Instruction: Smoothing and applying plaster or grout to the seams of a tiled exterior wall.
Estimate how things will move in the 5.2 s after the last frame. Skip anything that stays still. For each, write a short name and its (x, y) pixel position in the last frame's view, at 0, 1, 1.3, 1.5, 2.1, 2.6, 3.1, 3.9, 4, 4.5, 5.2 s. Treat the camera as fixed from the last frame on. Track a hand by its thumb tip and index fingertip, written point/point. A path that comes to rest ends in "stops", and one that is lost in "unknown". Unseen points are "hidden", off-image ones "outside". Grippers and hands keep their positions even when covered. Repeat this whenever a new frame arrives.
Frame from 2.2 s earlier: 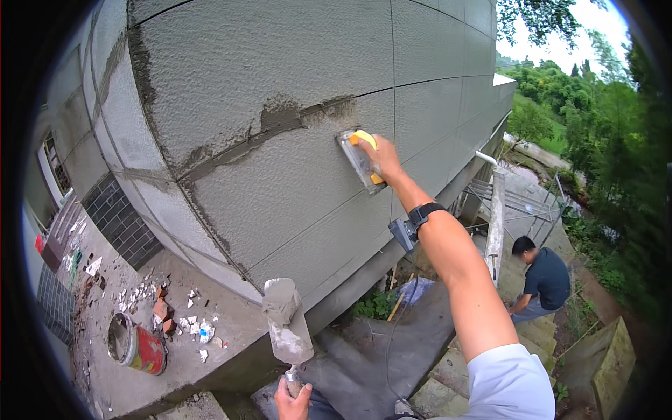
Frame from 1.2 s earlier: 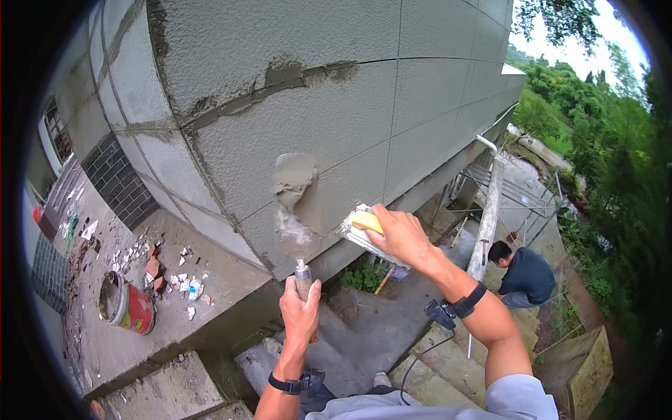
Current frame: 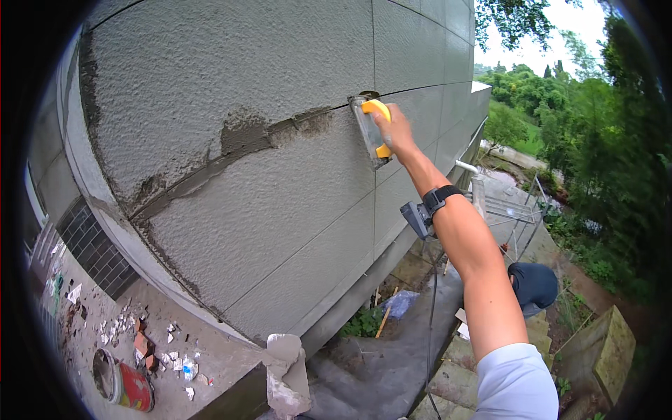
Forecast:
yellow-handled grout float: (372, 129) (406, 124) (393, 119) (371, 124) (320, 144) (197, 204) (176, 334) (328, 408) (348, 407) (329, 406) (169, 244)
metal trowel with wooden handle: (288, 382) (280, 383) (268, 386) (272, 392) outside outside outside (291, 405) (294, 403) (268, 391) outside
right hand: (371, 117)/(379, 114) (410, 108)/(406, 112) (399, 102)/(393, 107) (379, 106)/(374, 112) (328, 124)/(323, 126) (210, 170)/(212, 168) (166, 312)/(161, 288) (344, 402)/(319, 381) (363, 401)/(337, 385) (344, 408)/(312, 397) (177, 243)/(158, 213)

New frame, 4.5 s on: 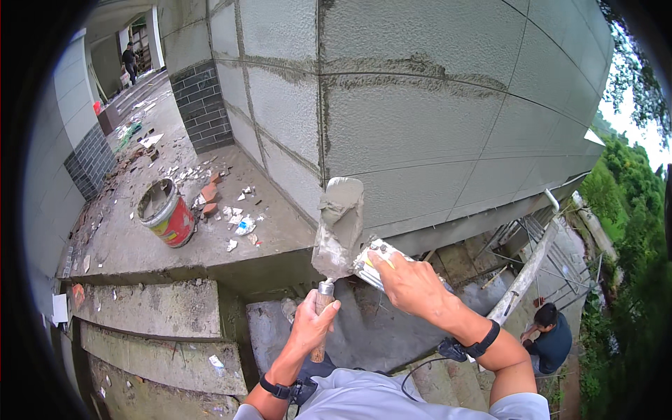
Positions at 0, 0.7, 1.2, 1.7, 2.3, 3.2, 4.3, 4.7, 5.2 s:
yellow-handled grout float: (382, 266) (340, 102) (350, 85) (465, 100) (485, 119) (351, 243) (363, 284) (348, 199) (364, 193)
metal trowel with wooden handle: (338, 239) (274, 260) (283, 259) (283, 262) (307, 250) (322, 257) (318, 241) (260, 265) (273, 269)
left hand: (337, 302)/(329, 305) (285, 312)/(280, 316) (288, 313)/(286, 315) (283, 314)/(280, 304) (297, 304)/(296, 299) (320, 322)/(311, 315) (331, 297)/(319, 297) (276, 311)/(270, 316) (283, 318)/(277, 321)
right hand: (390, 275)/(377, 251) (346, 105)/(345, 80) (356, 98)/(350, 77) (472, 92)/(477, 76) (494, 108)/(495, 100) (354, 238)/(358, 217) (362, 271)/(365, 256) (348, 202)/(360, 183) (363, 201)/(374, 184)

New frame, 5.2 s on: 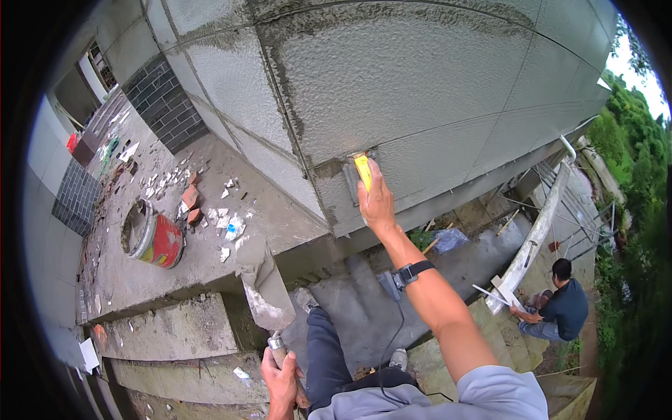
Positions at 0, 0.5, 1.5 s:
yellow-handled grout float: (361, 176) (367, 223) (435, 231)
metal trowel with wooden handle: (267, 296) (276, 286) (310, 281)
left hand: (292, 353)/(286, 355) (301, 347)/(293, 349) (321, 347)/(306, 330)
right hand: (361, 186)/(372, 163) (370, 214)/(374, 190) (440, 212)/(434, 195)

